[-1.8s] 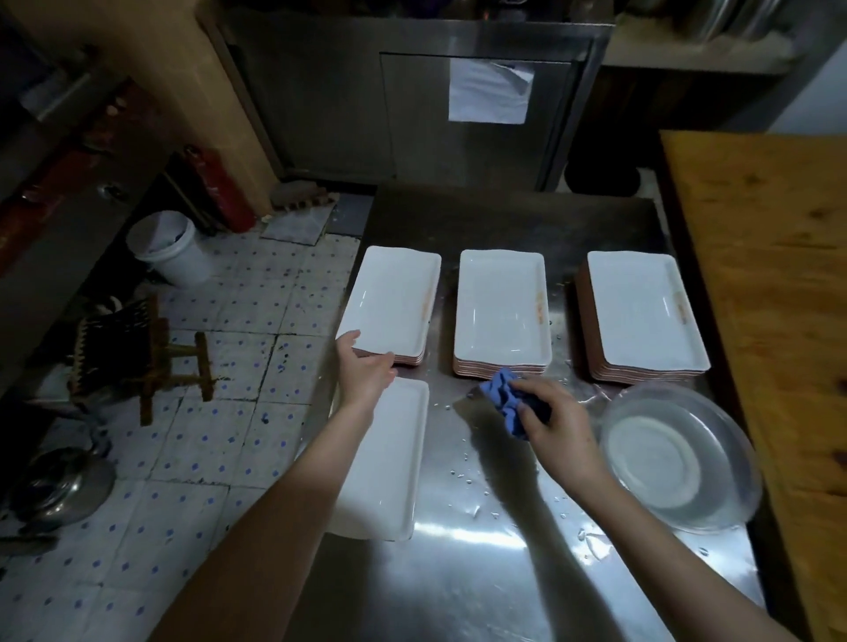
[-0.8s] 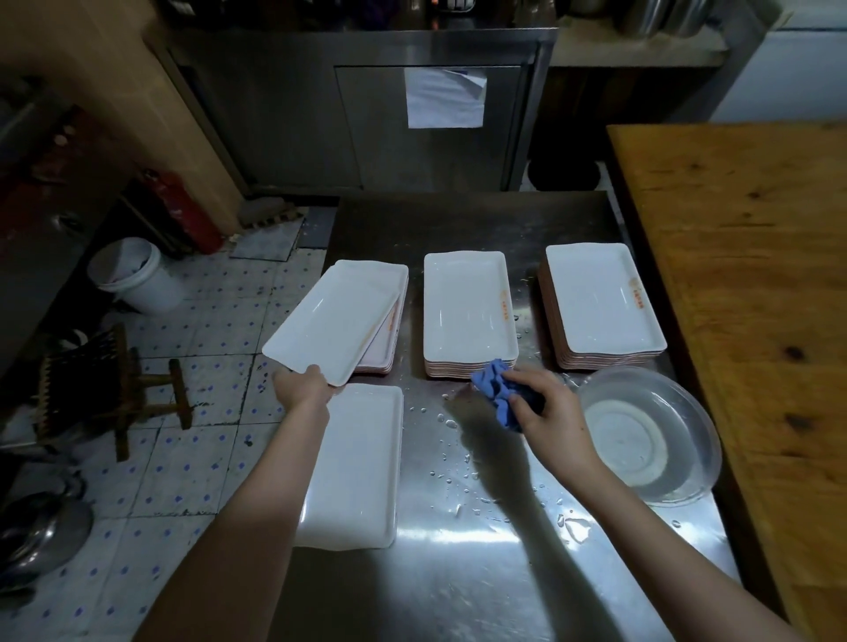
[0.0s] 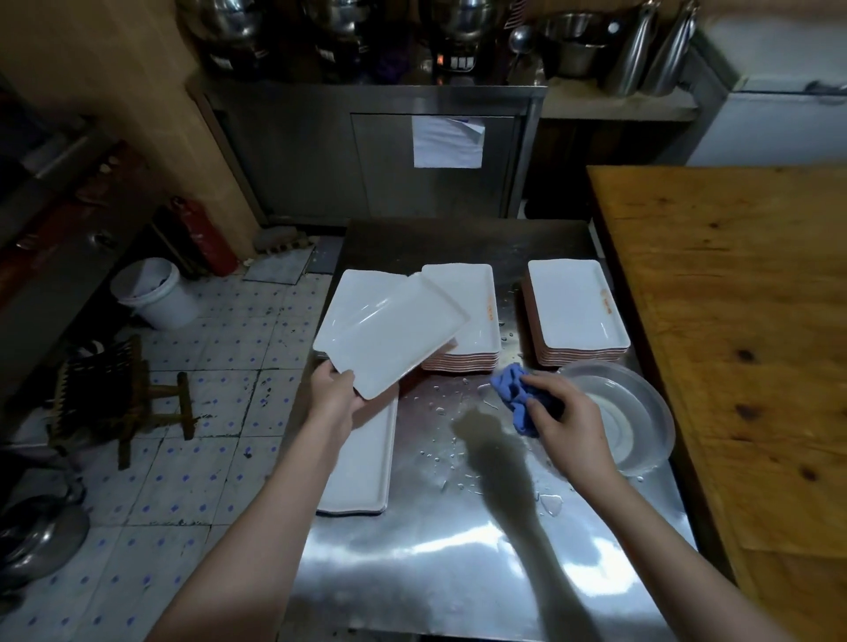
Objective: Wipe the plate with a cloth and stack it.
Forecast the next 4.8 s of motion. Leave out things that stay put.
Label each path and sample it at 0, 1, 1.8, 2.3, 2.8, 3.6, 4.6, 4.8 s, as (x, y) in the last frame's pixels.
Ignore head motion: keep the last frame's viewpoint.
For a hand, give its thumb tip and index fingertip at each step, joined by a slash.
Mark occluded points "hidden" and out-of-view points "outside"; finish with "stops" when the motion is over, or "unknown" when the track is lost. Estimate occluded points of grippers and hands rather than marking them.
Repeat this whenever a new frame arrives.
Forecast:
blue cloth: (517, 396) (493, 365) (486, 365) (540, 361) (484, 347) (515, 356) (473, 391) (495, 385)
white rectangular plate: (393, 335) (532, 397) (545, 409) (533, 402) (543, 409) (539, 387) (523, 377) (515, 373)
left hand: (355, 381)/(359, 357) (468, 396)/(473, 367) (468, 405)/(483, 371) (462, 399)/(472, 365) (467, 402)/(479, 365) (457, 391)/(466, 359) (444, 382)/(459, 355) (436, 380)/(448, 352)
right hand: (530, 400)/(518, 380) (509, 377)/(499, 349) (494, 388)/(490, 358) (543, 379)/(546, 347) (498, 387)/(479, 332) (516, 381)/(516, 347) (481, 423)/(470, 399) (509, 424)/(497, 402)

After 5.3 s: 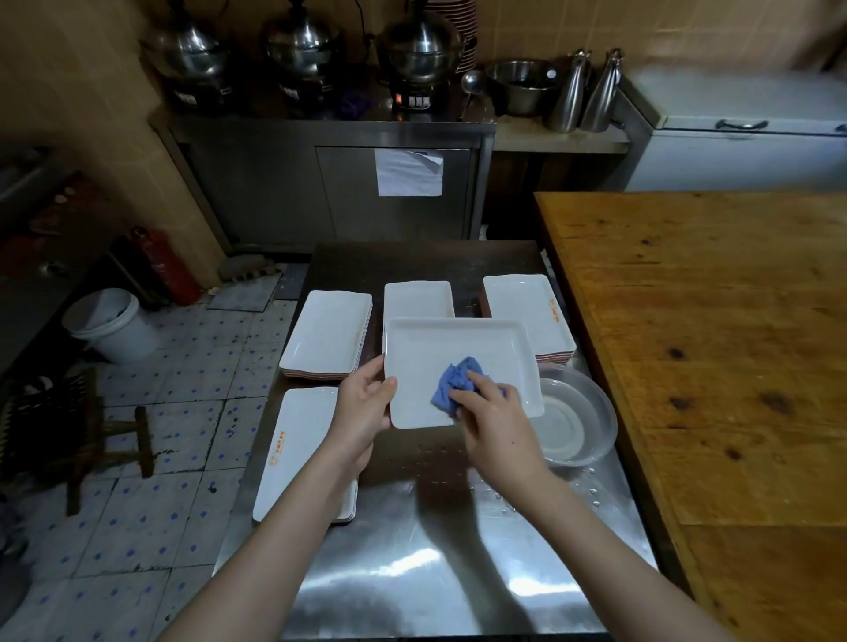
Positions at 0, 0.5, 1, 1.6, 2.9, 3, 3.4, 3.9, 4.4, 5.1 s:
blue cloth: (455, 384) (474, 386) (420, 397) (471, 367) (381, 406) (383, 411) (385, 421) (369, 425) (393, 385) (393, 366)
white rectangular plate: (462, 372) (451, 377) (463, 376) (431, 372) (278, 439) (276, 449) (304, 453) (312, 447) stops
left hand: (395, 376)/(403, 353) (382, 387)/(388, 361) (392, 389)/(402, 366) (363, 388)/(366, 363) (244, 494)/(231, 479) (258, 505)/(246, 488) (286, 508)/(285, 507) (275, 495)/(269, 491) (305, 398)/(298, 394) (327, 362)/(287, 365)
right hand: (463, 407)/(451, 386) (477, 411)/(471, 402) (432, 420)/(417, 400) (480, 393)/(469, 371) (408, 418)/(385, 405) (409, 422)/(386, 408) (411, 429)/(387, 416) (397, 430)/(374, 418) (416, 392)/(398, 375) (413, 374)/(396, 359)

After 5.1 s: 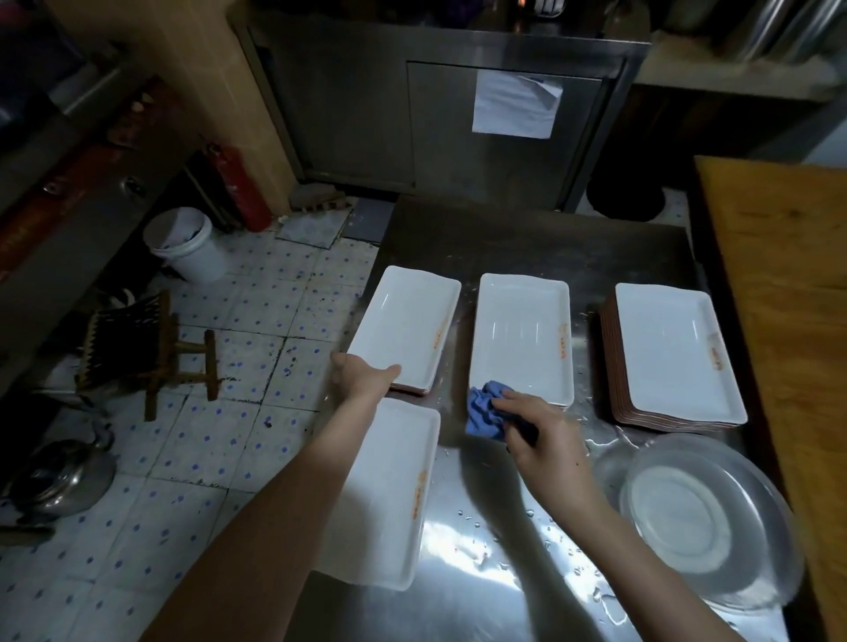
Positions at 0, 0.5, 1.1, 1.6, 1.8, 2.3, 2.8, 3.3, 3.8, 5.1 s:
blue cloth: (487, 410) (485, 413) (511, 431) (586, 469) (630, 489) (673, 512) (640, 495) (603, 473) (626, 481) (628, 513)
white rectangular plate: (405, 326) (393, 331) (378, 330) (476, 397) (540, 432) (619, 497) (633, 510) (673, 562) (627, 549) (622, 523)
left hand: (398, 369)/(351, 362) (353, 384)/(344, 365) (338, 390)/(341, 360) (416, 438)/(424, 403) (465, 457)/(475, 420) (539, 466)/(553, 443) (561, 469)/(560, 430) (560, 505)/(590, 475) (523, 502)/(546, 471) (512, 482)/(535, 464)
right hand: (513, 427)/(494, 403) (511, 433)/(490, 408) (541, 451)/(520, 425) (618, 494)/(600, 463) (661, 518)/(646, 482) (705, 545)/(691, 506) (673, 528)/(658, 487) (616, 514)/(610, 474) (629, 513)/(625, 464) (637, 567)/(639, 525)

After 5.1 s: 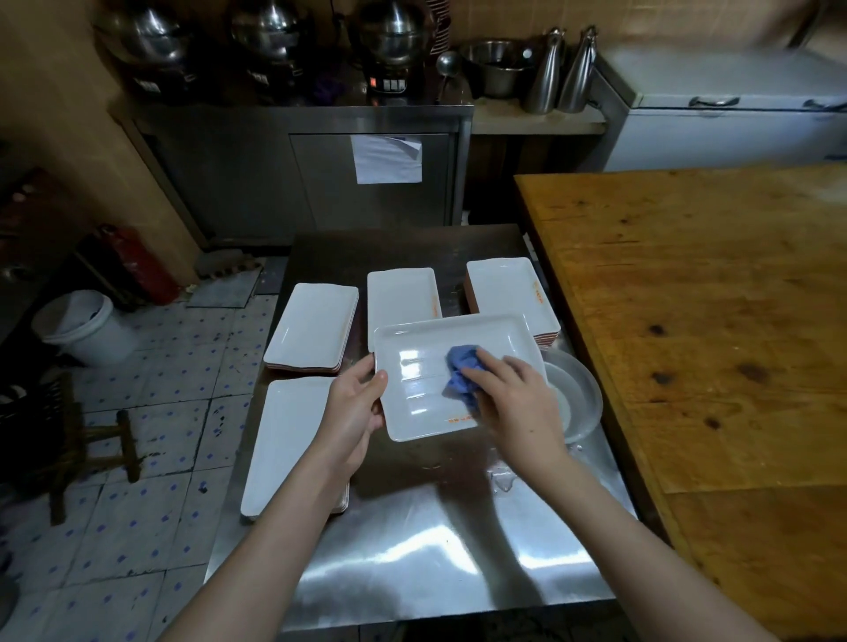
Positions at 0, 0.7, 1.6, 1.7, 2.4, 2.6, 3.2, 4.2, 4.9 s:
blue cloth: (463, 371) (405, 397) (489, 361) (485, 370) (397, 399) (408, 398) (400, 385) (343, 437) (384, 382)
white rectangular plate: (459, 376) (457, 373) (450, 377) (449, 379) (452, 374) (442, 374) (344, 402) (300, 440) (300, 440)
left hand: (388, 372)/(399, 353) (384, 371)/(395, 357) (376, 365)/(393, 347) (374, 367)/(390, 348) (377, 370)/(379, 352) (366, 373)/(380, 359) (272, 422)/(260, 391) (228, 524)/(222, 514) (267, 410)/(267, 400)
right hand: (477, 404)/(469, 375) (420, 419)/(407, 399) (508, 382)/(494, 361) (505, 397)/(491, 375) (410, 413)/(397, 397) (422, 412)/(409, 395) (422, 393)/(402, 380) (370, 439)/(346, 433) (406, 389)/(388, 378)

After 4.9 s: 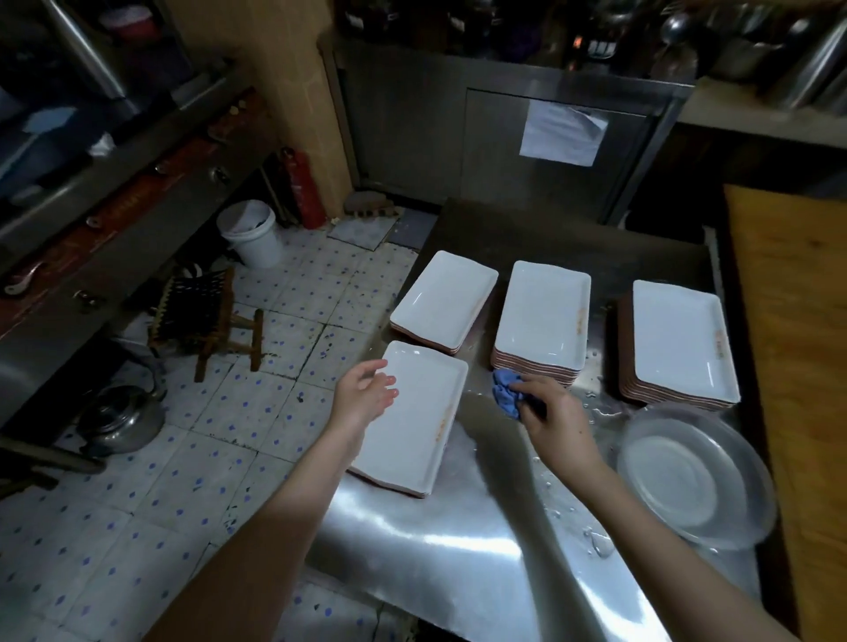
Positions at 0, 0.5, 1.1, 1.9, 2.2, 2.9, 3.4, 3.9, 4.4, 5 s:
blue cloth: (507, 392) (502, 347) (484, 333) (501, 348) (510, 355) (596, 394) (660, 421) (610, 393) (651, 409) (576, 385)
white rectangular plate: (445, 299) (445, 295) (442, 299) (420, 293) (395, 282) (495, 325) (589, 375) (618, 426) (610, 442) (624, 450)
left hand: (384, 374)/(385, 364) (398, 318)/(395, 307) (414, 330)/(383, 313) (395, 329)/(382, 311) (370, 315)/(363, 286) (453, 342)/(446, 318) (535, 362)/(533, 332) (555, 403)/(567, 359) (541, 423)/(562, 377) (554, 425)/(577, 384)
right hand: (529, 408)/(513, 388) (520, 361)/(506, 344) (499, 344)/(486, 330) (518, 362)/(504, 344) (527, 370)/(512, 352) (612, 417)/(600, 390) (677, 445)/(667, 416) (627, 420)/(618, 387) (661, 430)/(654, 404) (584, 413)/(576, 383)

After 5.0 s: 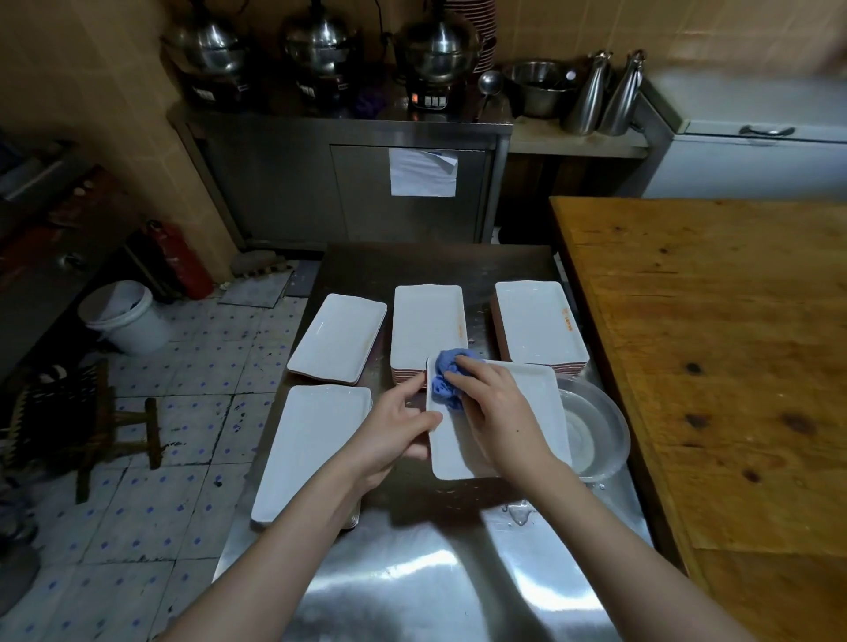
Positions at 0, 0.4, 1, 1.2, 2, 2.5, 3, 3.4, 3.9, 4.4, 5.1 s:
blue cloth: (451, 376) (525, 375) (455, 401) (507, 393) (462, 408) (465, 411) (477, 412) (476, 408) (499, 405) (494, 371) (475, 378)
white rectangular plate: (498, 418) (484, 412) (484, 411) (471, 407) (476, 400) (474, 396) (468, 399) (475, 398) (465, 398) (457, 402) (443, 411)
left hand: (440, 415)/(450, 374) (425, 409)/(438, 371) (419, 408)/(430, 372) (414, 405)/(424, 370) (407, 394)/(412, 363) (409, 392)/(415, 362) (400, 397)/(408, 366) (408, 394)/(414, 366) (399, 396)/(406, 366) (398, 400)/(404, 365) (378, 415)/(382, 379)
right hand: (463, 398)/(451, 374) (535, 395)/(525, 368) (468, 427)/(456, 399) (519, 424)/(506, 397) (477, 435)/(457, 406) (477, 436)/(462, 406) (489, 444)/(482, 422) (484, 432)/(476, 404) (511, 432)/(500, 408) (512, 388)/(499, 368) (493, 394)/(477, 372)

